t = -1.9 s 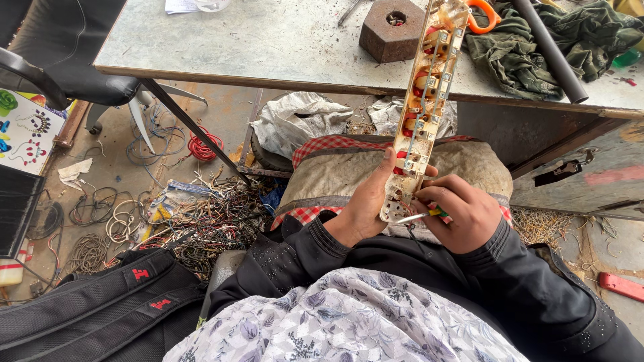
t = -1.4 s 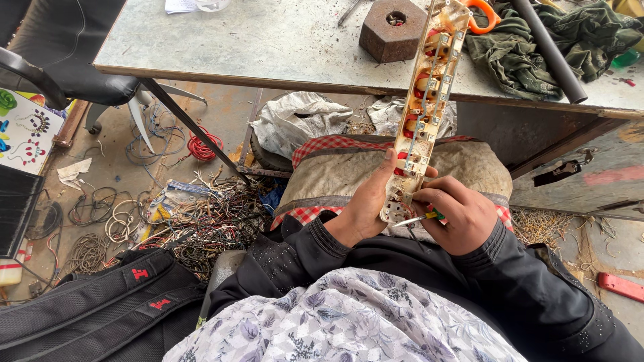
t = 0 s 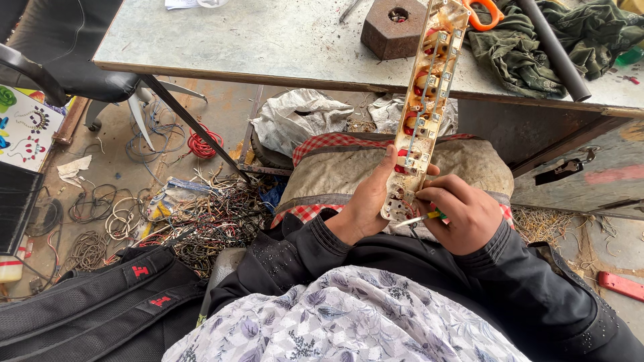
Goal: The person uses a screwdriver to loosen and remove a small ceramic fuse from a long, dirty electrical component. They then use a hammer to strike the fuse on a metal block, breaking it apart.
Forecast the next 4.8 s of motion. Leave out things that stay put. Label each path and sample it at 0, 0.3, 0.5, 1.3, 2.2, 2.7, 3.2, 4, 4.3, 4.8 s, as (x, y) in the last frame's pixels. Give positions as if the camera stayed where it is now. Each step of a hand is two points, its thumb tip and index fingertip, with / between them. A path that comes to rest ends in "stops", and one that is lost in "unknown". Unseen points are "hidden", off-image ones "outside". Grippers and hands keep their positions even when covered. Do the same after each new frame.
long dirty power strip housing: (427, 101) (401, 98) (367, 90) (357, 84) (376, 83) (376, 84) (385, 79) (381, 79) (384, 75) (334, 71)
green and yellow screwdriver: (433, 214) (441, 227) (473, 162) (396, 196) (405, 197) (410, 206) (414, 201) (469, 160) (466, 159) (470, 142)
small ceramic fuse with red wire: hidden hidden hidden hidden hidden hidden hidden (434, 152) (431, 150) (439, 130)
left hand: (386, 147)/(432, 163) (366, 137)/(411, 140) (344, 128)/(390, 130) (342, 132)/(386, 129) (359, 140)/(395, 138) (362, 141)/(396, 138) (374, 150)/(398, 128) (395, 155)/(395, 132) (393, 155)/(395, 133) (332, 88)/(326, 90)
right hand: (419, 209)/(420, 195) (425, 213)/(429, 202) (460, 136)/(449, 132) (382, 188)/(376, 160) (389, 194)/(386, 171) (399, 196)/(389, 169) (397, 197)/(402, 173) (449, 149)/(431, 146) (449, 145)/(434, 145) (455, 125)/(441, 124)

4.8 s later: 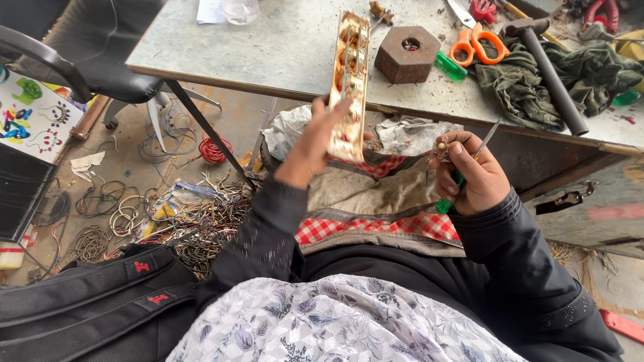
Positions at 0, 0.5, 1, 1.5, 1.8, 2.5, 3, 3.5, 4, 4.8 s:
long dirty power strip housing: (349, 85) (334, 44) stops
green and yellow screwdriver: (471, 162) (459, 146) (421, 175) (411, 191) (412, 194) (450, 172) (446, 171) (421, 178) (423, 180) (450, 167)
small ceramic fuse with red wire: (443, 149) (424, 135) (389, 168) (388, 179) (389, 180) (419, 160) (413, 159) (411, 173) (414, 175) (443, 164)
left hand: (345, 101)/(338, 102) (351, 72)/(337, 39) (382, 171)/(380, 162) (381, 184)/(380, 171) (376, 178)/(378, 176) (359, 160)/(367, 150) (368, 174)/(374, 174) (384, 182)/(385, 167) (383, 184)/(383, 170) (369, 173)/(366, 151)
right hand: (458, 145)/(445, 144) (441, 134)/(422, 120) (390, 176)/(390, 158) (393, 194)/(385, 162) (392, 199)/(386, 166) (421, 165)/(427, 150) (422, 162)/(418, 153) (395, 183)/(393, 172) (393, 183)/(389, 176) (419, 166)/(419, 157)

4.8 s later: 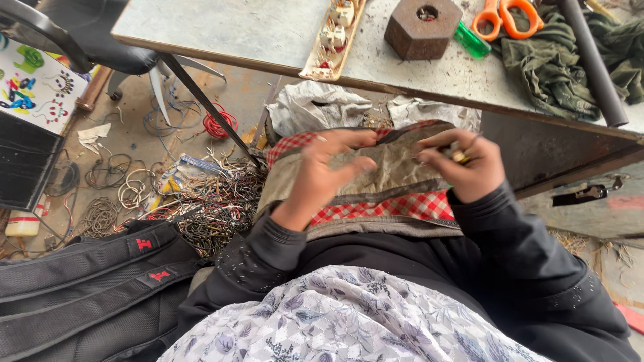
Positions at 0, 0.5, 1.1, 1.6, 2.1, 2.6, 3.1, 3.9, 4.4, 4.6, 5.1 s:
green and yellow screwdriver: (460, 158) (434, 180) (446, 172) (417, 140) outside outside outside (456, 64) (422, 156) (452, 143) (470, 151)
small ceramic fuse with red wire: (453, 154) (423, 176) (439, 170) (403, 143) hidden hidden hidden (362, 130) (393, 161) (423, 142) (437, 145)
left hand: (369, 164)/(367, 139) (379, 173)/(381, 160) (369, 162)/(373, 150) (403, 162)/(417, 159) (366, 146)/(371, 147) (345, 157)/(357, 158) (348, 157)/(352, 159) (368, 144)/(381, 136) (392, 172)/(396, 180) (384, 171)/(397, 157) (379, 165)/(385, 128)
right hand: (426, 156)/(426, 146) (399, 174)/(401, 160) (410, 166)/(414, 154) (393, 143)/(393, 133) outside outside outside (435, 76)/(421, 61) (400, 172)/(389, 147) (422, 149)/(417, 134) (444, 154)/(440, 135)

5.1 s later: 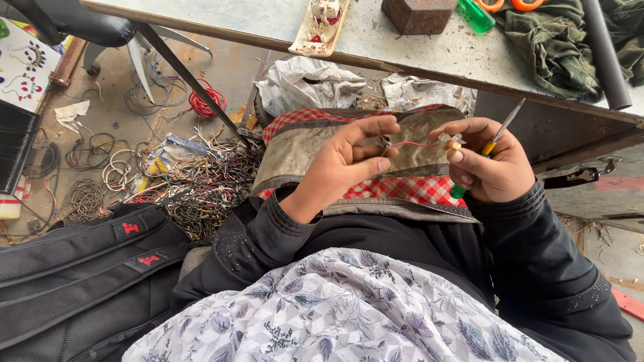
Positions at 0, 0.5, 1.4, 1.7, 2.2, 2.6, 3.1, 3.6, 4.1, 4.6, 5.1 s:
green and yellow screwdriver: (487, 150) (477, 156) (471, 160) (445, 180) (456, 177) (454, 176) (452, 176) (444, 174) (457, 170) (459, 174) (465, 177)
small ceramic fuse with red wire: (451, 143) (445, 148) (396, 170) hidden hidden hidden hidden (406, 166) (420, 165) (417, 169) (409, 161)
left hand: (385, 165)/(392, 123) (380, 159)/(390, 144) (384, 160)/(390, 151) (411, 178)/(416, 169) (415, 181)/(418, 171) (418, 188)/(426, 159) (400, 164)/(407, 146) (386, 148)/(388, 126) (410, 172)/(412, 149) (404, 167)/(407, 160) (394, 156)/(410, 148)
right hand: (458, 152)/(453, 131) (456, 150)/(447, 143) (437, 162)/(443, 147) (416, 185)/(417, 163) (427, 177)/(423, 167) (426, 174)/(426, 167) (427, 172)/(417, 169) (412, 175)/(410, 159) (435, 160)/(423, 153) (432, 168)/(427, 163) (440, 169)/(435, 163)

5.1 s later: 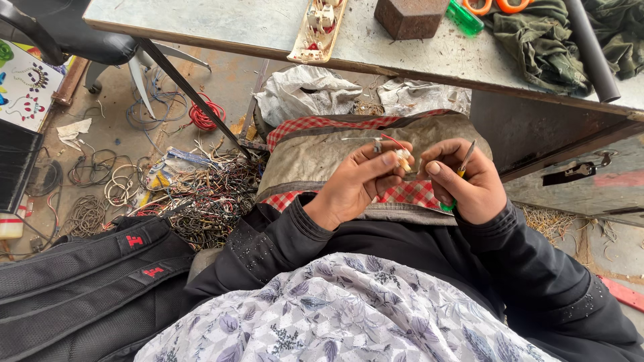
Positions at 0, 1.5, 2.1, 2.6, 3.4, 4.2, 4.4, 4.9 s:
green and yellow screwdriver: (460, 173) (462, 191) (450, 200) (459, 200) (455, 185) (453, 188) (443, 191) (461, 180)
small ceramic fuse with red wire: (404, 160) (407, 171) (399, 174) (406, 170) (425, 171) (433, 182) (424, 187) (419, 179)
left hand: (388, 155)/(404, 147) (392, 169)/(407, 149) (384, 172)/(406, 156) (391, 169)/(402, 157) (384, 159)/(397, 161) (361, 196)/(404, 139) (404, 195)/(419, 168) (401, 182)/(411, 167)
right hand: (435, 166)/(429, 161) (428, 187)/(425, 171) (421, 207)/(423, 168) (423, 201)/(424, 169) (443, 173)/(428, 180) (447, 176)/(448, 203) (436, 178)/(435, 204) (447, 173)/(431, 170)

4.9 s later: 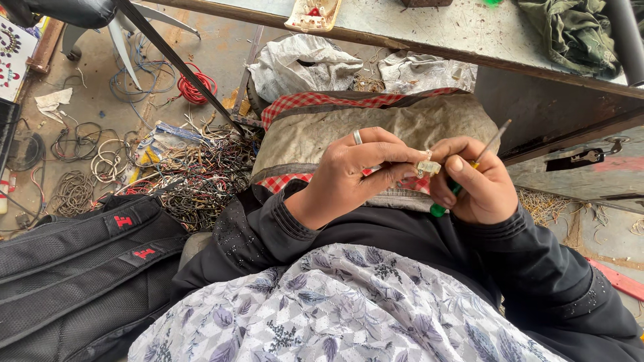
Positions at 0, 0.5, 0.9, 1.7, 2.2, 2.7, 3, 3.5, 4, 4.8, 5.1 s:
green and yellow screwdriver: (471, 168) (473, 174) (469, 169) (465, 164) (482, 152) (484, 150) (473, 154) (450, 141) (581, 18) outside outside
small ceramic fuse with red wire: (428, 167) (427, 169) (427, 157) (443, 159) (457, 144) (461, 139) (447, 148) (393, 99) outside outside outside
dark-handled hammer: (628, 30) (628, 30) (628, 30) (628, 30) (628, 30) (628, 30) (628, 30) (628, 30) (628, 30) outside outside
left hand: (410, 171)/(422, 155) (415, 177)/(424, 159) (422, 184)/(421, 158) (407, 173)/(404, 164) (417, 185)/(410, 160) (407, 165)/(418, 151) (401, 156)/(407, 159) (371, 116)/(376, 103) outside outside outside
right hand: (457, 161)/(439, 157) (445, 173)/(440, 165) (443, 165)/(440, 157) (427, 172)/(429, 156) (442, 154)/(445, 140) (447, 149)/(450, 137) (435, 160)/(439, 146) (449, 160)/(447, 126) (576, 39)/outside (597, 26)/outside (608, 13)/outside

